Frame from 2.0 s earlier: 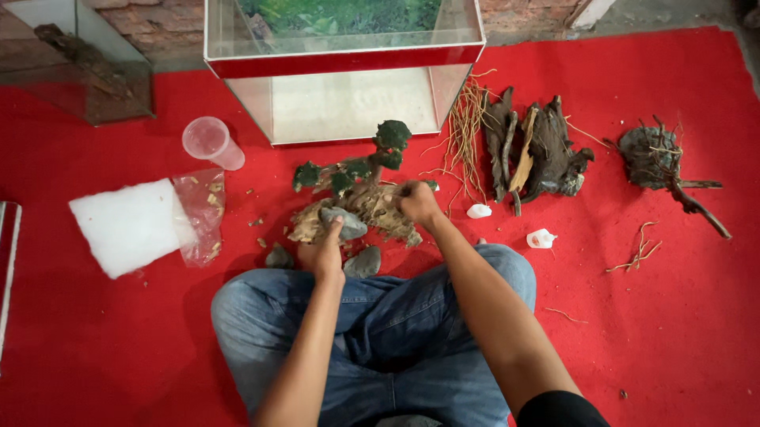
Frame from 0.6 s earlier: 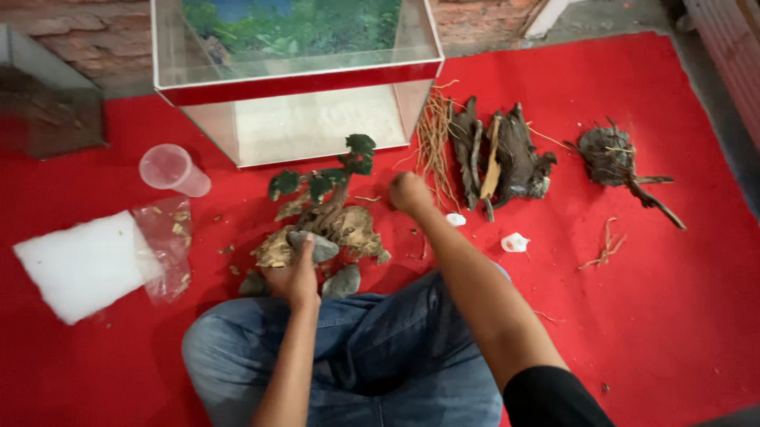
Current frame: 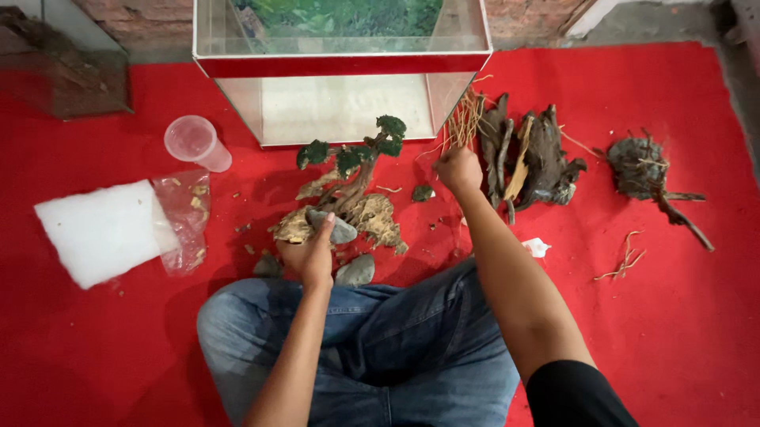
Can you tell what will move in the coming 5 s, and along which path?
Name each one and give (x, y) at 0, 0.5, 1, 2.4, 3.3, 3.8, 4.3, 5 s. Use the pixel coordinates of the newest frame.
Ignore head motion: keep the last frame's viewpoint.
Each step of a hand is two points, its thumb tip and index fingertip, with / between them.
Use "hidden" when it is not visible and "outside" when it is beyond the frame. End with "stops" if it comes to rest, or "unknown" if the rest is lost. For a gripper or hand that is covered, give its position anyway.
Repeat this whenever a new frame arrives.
thin tan root strand: hidden (455, 160) (446, 155) (375, 199) (363, 203) (356, 206) (366, 198) (367, 195)
right hand: (438, 166)/(438, 167) (458, 159)/(457, 159) (448, 158)/(448, 155) (383, 205)/(384, 204) (366, 213)/(365, 206) (357, 214)/(357, 206) (369, 207)/(372, 202) (370, 203)/(373, 200)

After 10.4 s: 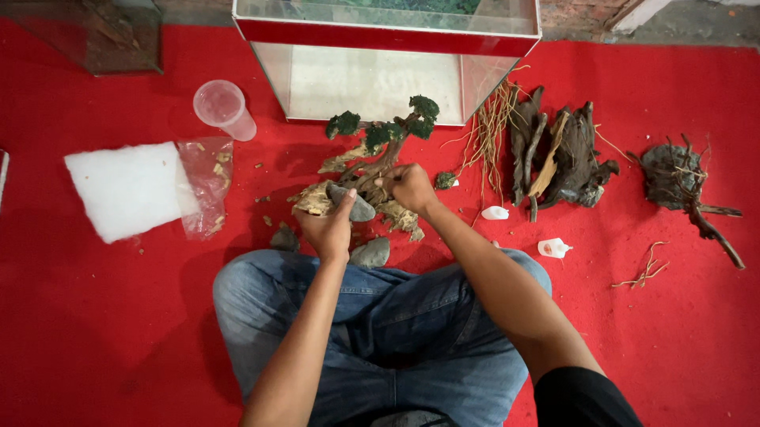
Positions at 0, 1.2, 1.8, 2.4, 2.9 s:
right hand: (378, 184)/(380, 187) (397, 181)/(394, 180) stops

